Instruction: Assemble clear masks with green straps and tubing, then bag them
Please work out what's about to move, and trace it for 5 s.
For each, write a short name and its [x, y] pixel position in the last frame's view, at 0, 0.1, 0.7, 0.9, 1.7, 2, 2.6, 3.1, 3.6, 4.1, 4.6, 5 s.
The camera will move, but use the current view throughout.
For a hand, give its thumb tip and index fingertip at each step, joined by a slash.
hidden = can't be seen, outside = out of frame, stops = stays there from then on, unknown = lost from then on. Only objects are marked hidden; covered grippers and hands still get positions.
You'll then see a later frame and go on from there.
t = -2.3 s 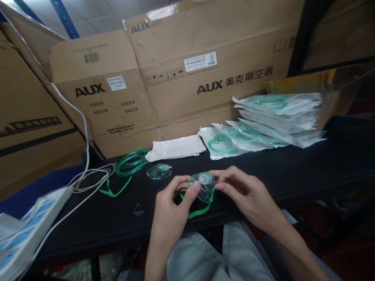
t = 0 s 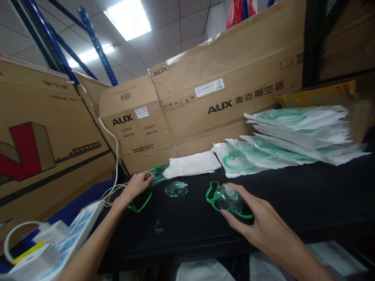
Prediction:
clear mask with green strap: [229, 199] [229, 199] [230, 200] [228, 199] [247, 210] [266, 233] [240, 170] [318, 229] [240, 192] [257, 231] [240, 242] [234, 239]
coiled green tubing: [156, 175] [156, 176] [141, 165] [130, 158] [193, 158] [213, 196] [209, 208] [209, 207] [208, 207] [211, 214] [205, 203] [206, 202]
left hand: [156, 176]/[154, 179] [158, 177]/[155, 181] [138, 160]/[137, 164] [132, 153]/[130, 154] [194, 172]/[193, 165] [215, 219]/[218, 210] [209, 232]/[214, 223] [211, 232]/[214, 225] [218, 243]/[221, 241] [218, 226]/[217, 224] [216, 219]/[224, 211] [214, 222]/[226, 208]
right hand: [225, 208]/[221, 189] [225, 208]/[220, 189] [225, 208]/[220, 187] [225, 208]/[221, 187] [230, 216]/[226, 201] [248, 250]/[241, 240] [218, 188]/[214, 174] [263, 204]/[252, 186] [235, 199]/[227, 188] [259, 250]/[254, 251] [235, 263]/[218, 226] [220, 235]/[218, 221]

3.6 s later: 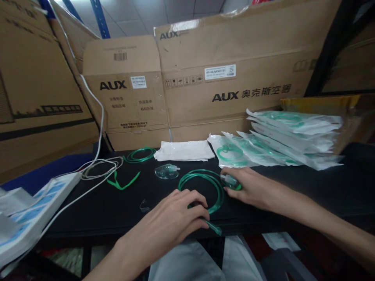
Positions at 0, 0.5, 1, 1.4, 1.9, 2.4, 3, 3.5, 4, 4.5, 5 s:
clear mask with green strap: [231, 182] [246, 219] [228, 227] [221, 224] [236, 193] [219, 189] [210, 186] [205, 178] [227, 206] stops
coiled green tubing: [201, 192] [202, 199] [199, 188] [199, 188] [198, 189] [197, 183] [190, 185] [188, 187] [191, 187] stops
left hand: [206, 226]/[209, 224] [207, 210]/[206, 209] [208, 204]/[217, 197] [205, 207]/[218, 195] [188, 208]/[212, 201] [187, 201]/[194, 196] [188, 200]/[204, 194] [190, 199]/[202, 192] [193, 199]/[204, 196] [191, 198]/[203, 192] [197, 201]/[202, 199]
right hand: [225, 188]/[219, 177] [245, 235]/[240, 236] [221, 245]/[209, 211] [208, 219]/[208, 207] [215, 202]/[221, 185] [201, 191]/[209, 196] [196, 177]/[200, 188] [195, 164]/[200, 178] [214, 197]/[214, 205] [209, 197]/[210, 206] [210, 199]/[211, 208]

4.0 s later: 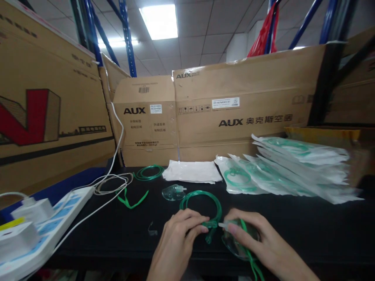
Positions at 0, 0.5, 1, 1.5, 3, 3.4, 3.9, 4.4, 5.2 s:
left hand: [202, 225]/[214, 223] [201, 223]/[213, 218] [206, 228]/[212, 225] [208, 228]/[213, 230] [211, 228]/[215, 232] [212, 228]/[218, 229] [209, 226]/[217, 229] [210, 230]/[216, 235] [207, 228]/[218, 231]
right hand: [225, 225]/[224, 234] [219, 224]/[220, 234] [220, 227]/[222, 237] [222, 233]/[221, 235] [222, 233]/[226, 243] [222, 228]/[225, 241] [222, 230]/[226, 243] [220, 234]/[225, 245] [222, 231]/[224, 241]

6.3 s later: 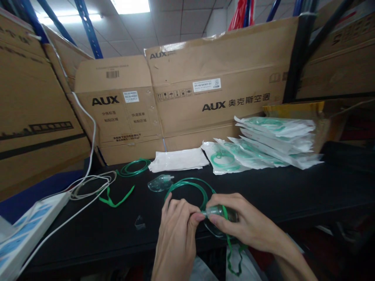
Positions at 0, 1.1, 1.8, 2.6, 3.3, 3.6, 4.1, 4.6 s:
clear mask with green strap: [220, 217] [222, 216] [219, 213] [208, 183] [207, 185] [213, 189] [217, 169] [221, 166]
coiled green tubing: [189, 197] [190, 198] [188, 197] [185, 197] [188, 197] [189, 196] [197, 195] [203, 197]
left hand: [196, 212]/[201, 223] [196, 212]/[205, 212] [194, 211]/[200, 217] [200, 210]/[198, 198] [199, 208]/[200, 199] [200, 207]/[206, 195] [219, 202]/[215, 183] [199, 186]/[204, 181]
right hand: [207, 216]/[210, 223] [207, 212]/[210, 221] [207, 217]/[204, 217] [210, 194]/[214, 169] [214, 192]/[205, 186] [213, 196]/[201, 191] [224, 183]/[207, 180] [219, 179]/[207, 174]

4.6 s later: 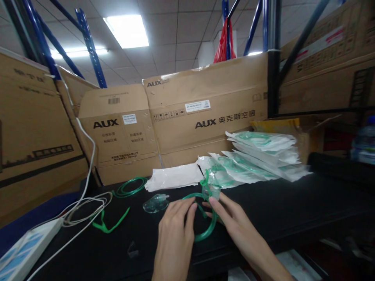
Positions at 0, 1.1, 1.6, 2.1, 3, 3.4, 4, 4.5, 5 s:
clear mask with green strap: [212, 184] [208, 188] [218, 179] [216, 183] [215, 184] [217, 183] [226, 179] [231, 176] [228, 182]
coiled green tubing: [196, 217] [197, 231] [213, 223] [211, 225] [211, 227] [213, 227] [223, 226] [222, 214] [220, 215]
white and clear packaging bag: [174, 176] [174, 176] [172, 177] [167, 178] [170, 176] [179, 155] [193, 193] [187, 193] [186, 190]
left hand: [192, 205]/[197, 199] [195, 199]/[199, 192] [198, 175]/[194, 172] [193, 178]/[190, 174] [191, 167]/[187, 165] [178, 154]/[179, 153] [195, 206]/[203, 207] [197, 202]/[204, 192] [204, 195]/[205, 194]
right hand: [209, 197]/[200, 192] [209, 199]/[200, 203] [220, 192]/[219, 180] [220, 191]/[216, 180] [219, 194]/[215, 181] [221, 193]/[218, 181] [230, 195]/[227, 182] [232, 190]/[238, 177] [228, 193]/[234, 179]

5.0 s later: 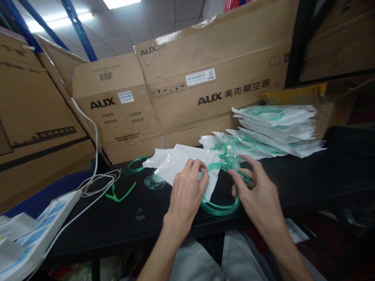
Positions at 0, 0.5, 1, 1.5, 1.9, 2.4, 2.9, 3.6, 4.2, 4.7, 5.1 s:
clear mask with green strap: [230, 158] [226, 158] [216, 161] [216, 171] [216, 166] [203, 164] [200, 164] [195, 165] [199, 168] [196, 169] [197, 161]
coiled green tubing: [220, 189] [219, 193] [218, 198] [221, 203] [222, 200] [214, 195] [211, 197] [208, 199] [208, 196] [206, 191] [204, 176]
white and clear packaging bag: [186, 167] [187, 168] [183, 173] [180, 170] [181, 164] [170, 160] [175, 164] [172, 168] [184, 168] [183, 172] [191, 160]
left hand: [204, 171]/[206, 170] [214, 170]/[212, 171] [204, 160]/[207, 158] [210, 163]/[213, 160] [224, 176]/[226, 173] [223, 176]/[227, 172] [217, 173]/[223, 171] [204, 167]/[210, 166] [215, 172]/[219, 170] [213, 171]/[218, 169] [225, 180]/[230, 176]
right hand: [229, 168]/[236, 155] [230, 169]/[234, 155] [224, 174]/[225, 160] [222, 179]/[221, 173] [223, 176]/[232, 168] [220, 176]/[214, 164] [216, 179]/[212, 172] [216, 182]/[212, 169] [212, 185]/[207, 168] [209, 197]/[202, 178] [217, 183]/[214, 182]

